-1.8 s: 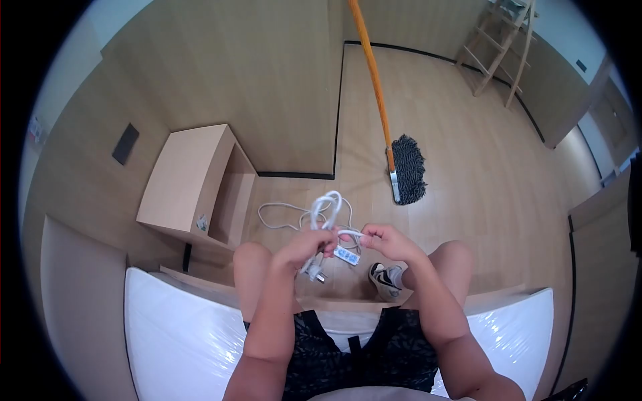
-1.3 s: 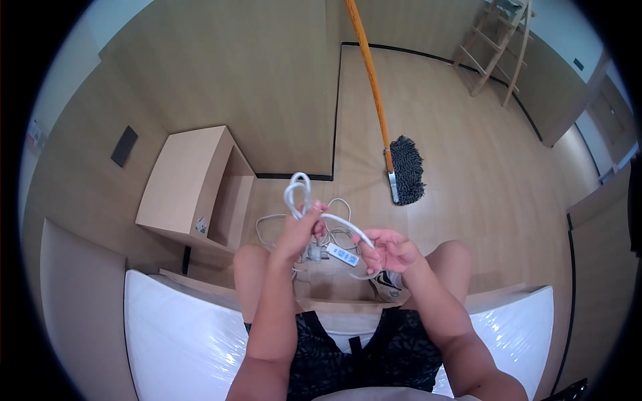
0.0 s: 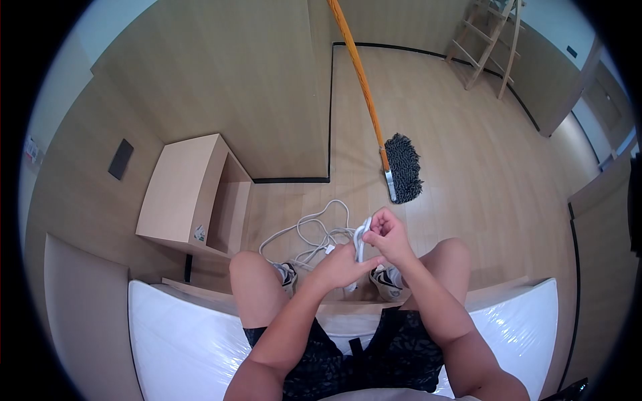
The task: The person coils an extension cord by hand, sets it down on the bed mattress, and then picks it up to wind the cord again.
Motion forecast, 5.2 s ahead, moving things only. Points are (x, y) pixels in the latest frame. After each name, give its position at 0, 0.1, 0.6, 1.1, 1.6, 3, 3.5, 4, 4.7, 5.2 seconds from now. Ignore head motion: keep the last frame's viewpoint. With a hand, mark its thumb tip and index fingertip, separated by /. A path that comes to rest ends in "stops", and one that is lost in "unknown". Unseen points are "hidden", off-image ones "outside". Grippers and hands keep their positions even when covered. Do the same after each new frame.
white extension cord: (359, 243) (359, 243) (305, 217) (271, 218) (290, 227) (338, 225) (344, 242) (341, 232) (303, 227) (350, 239)
left hand: (378, 261)/(364, 258) (376, 258)/(365, 255) (327, 225)/(327, 195) (285, 210)/(278, 188) (277, 215)/(293, 197) (346, 230)/(334, 224) (332, 217)/(360, 233) (349, 228)/(353, 228) (297, 214)/(322, 208) (359, 259)/(358, 248)
right hand: (359, 235)/(372, 226) (359, 234)/(373, 226) (351, 234)/(343, 238) (338, 257)/(341, 272) (343, 272)/(350, 266) (390, 211)/(379, 227) (350, 248)/(357, 265) (347, 252)/(352, 262) (358, 249)/(351, 239) (368, 238)/(364, 223)

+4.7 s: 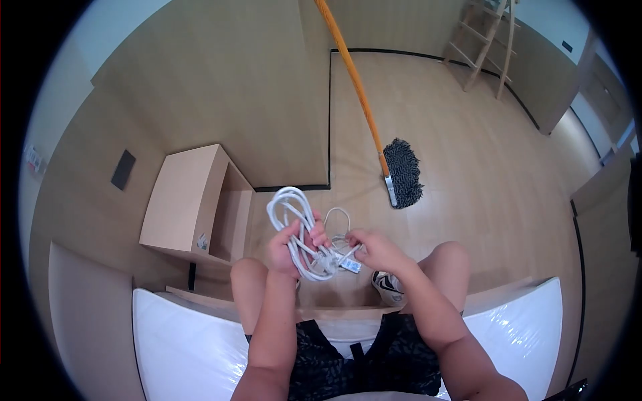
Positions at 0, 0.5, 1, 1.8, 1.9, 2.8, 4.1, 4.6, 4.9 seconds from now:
white extension cord: (301, 233) (347, 243) (347, 241) (345, 241) (344, 239) (301, 248) (351, 247) (308, 241) (347, 235)
left hand: (294, 220)/(317, 213) (357, 262)/(356, 252) (357, 259)/(344, 236) (357, 255)/(339, 234) (352, 252)/(337, 229) (315, 242)/(295, 214) (355, 259)/(352, 254) (311, 256)/(327, 235) (349, 247)/(343, 228)
right hand: (356, 253)/(349, 243) (366, 242)/(361, 227) (385, 219)/(378, 224) (345, 260)/(359, 220) (347, 258)/(355, 221) (352, 237)/(354, 242) (353, 257)/(349, 248) (350, 240)/(349, 250) (377, 211)/(374, 229)

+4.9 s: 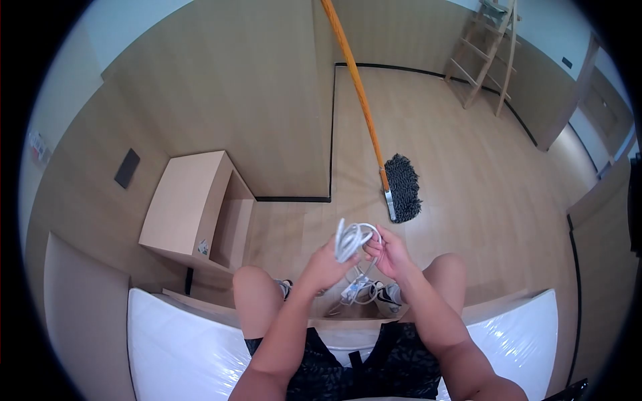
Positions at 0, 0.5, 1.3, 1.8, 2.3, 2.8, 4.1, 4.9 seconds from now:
white extension cord: (350, 247) (360, 258) (305, 238) (274, 240) (259, 248) (303, 258) (270, 240) (290, 248)
left hand: (352, 258)/(346, 239) (375, 273)/(350, 242) (315, 241)/(312, 211) (264, 239)/(269, 213) (239, 240)/(252, 217) (276, 251)/(299, 229) (252, 235)/(266, 221) (279, 240)/(303, 229)
right hand: (379, 225)/(376, 242) (379, 234)/(376, 249) (359, 273)/(348, 263) (343, 288)/(342, 289) (345, 280)/(334, 262) (318, 301)/(318, 288) (390, 221)/(388, 222) (377, 235)/(378, 240)

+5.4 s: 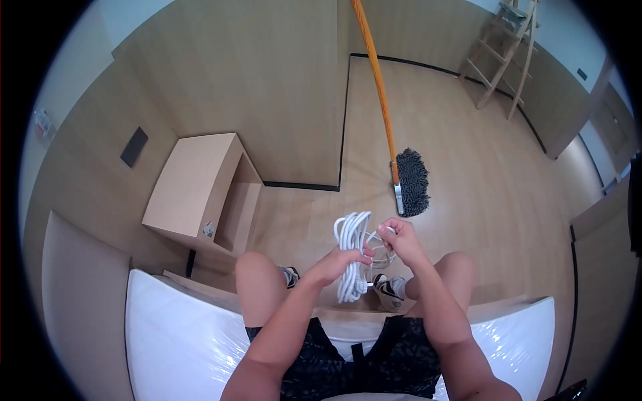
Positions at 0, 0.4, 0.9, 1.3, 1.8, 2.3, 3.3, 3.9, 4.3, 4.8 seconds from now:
white extension cord: (352, 249) (345, 240) (358, 244) (352, 242) (338, 226) (353, 234) (300, 228) (290, 227) (330, 241) (355, 247)
left hand: (358, 257)/(370, 249) (360, 245)/(359, 233) (369, 254)/(357, 237) (368, 242)/(346, 229) (355, 230)/(337, 219) (367, 247)/(358, 225) (324, 230)/(292, 203) (274, 217)/(291, 194) (334, 238)/(351, 232) (363, 253)/(366, 241)
right hand: (378, 226)/(380, 234) (379, 230)/(384, 239) (396, 217)/(388, 220) (380, 240)/(370, 218) (378, 251)/(353, 223) (403, 235)/(360, 238) (348, 272)/(348, 261) (350, 275)/(358, 275) (373, 239)/(382, 244) (379, 244)/(380, 249)

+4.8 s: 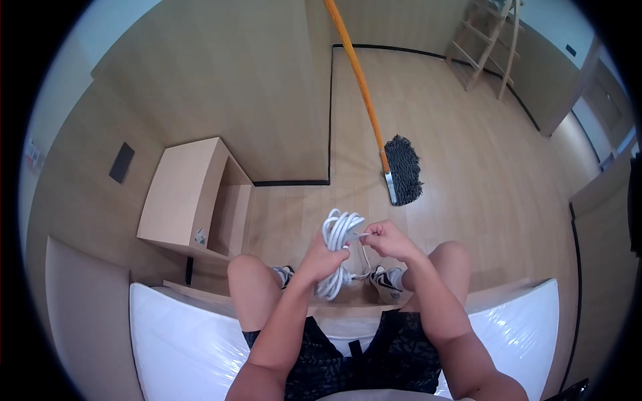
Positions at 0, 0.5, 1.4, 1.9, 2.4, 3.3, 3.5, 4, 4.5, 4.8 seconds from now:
white extension cord: (337, 245) (354, 247) (338, 243) (349, 250) (344, 230) (319, 225) (313, 229) (288, 229) (300, 237) (295, 236)
left hand: (345, 251)/(348, 237) (351, 261)/(354, 240) (340, 253)/(332, 227) (362, 256)/(338, 238) (357, 233)/(333, 216) (337, 228)/(328, 222) (326, 229)/(315, 218) (277, 216)/(278, 206) (282, 226)/(319, 201) (275, 219)/(298, 201)
right hand: (362, 239)/(364, 245) (380, 214)/(376, 218) (366, 236)/(365, 244) (363, 233)/(364, 228) (373, 219)/(359, 216) (354, 232)/(349, 222) (351, 233)/(347, 240) (338, 276)/(342, 275) (353, 242)/(353, 239) (368, 218)/(369, 219)

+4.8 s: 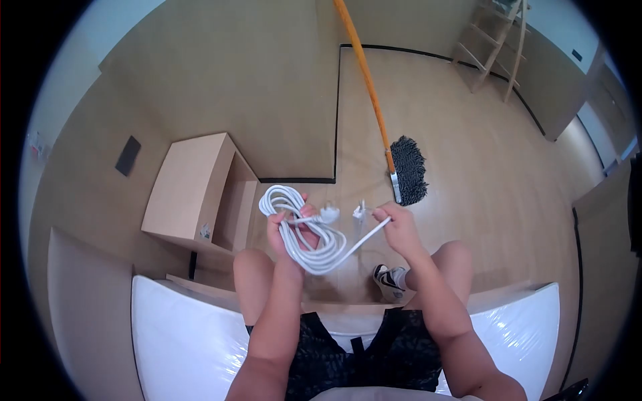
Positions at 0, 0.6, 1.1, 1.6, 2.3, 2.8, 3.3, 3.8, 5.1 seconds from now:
white extension cord: (302, 231) (317, 232) (323, 243) (365, 244) (329, 243) (354, 240) (361, 241) (355, 236) (303, 222)
left hand: (282, 214)/(305, 196) (307, 216)/(326, 204) (312, 245)/(351, 217) (368, 260)/(367, 227) (340, 256)/(345, 224) (366, 251)/(350, 219) (375, 250)/(353, 224) (374, 259)/(360, 223) (316, 223)/(306, 198)
right hand: (374, 215)/(375, 216) (401, 199)/(395, 204) (378, 233)/(373, 231) (376, 230)/(378, 220) (396, 213)/(390, 225) (386, 224)/(377, 229) (380, 223)/(382, 232) (360, 243)/(358, 239) (346, 246)/(343, 239)

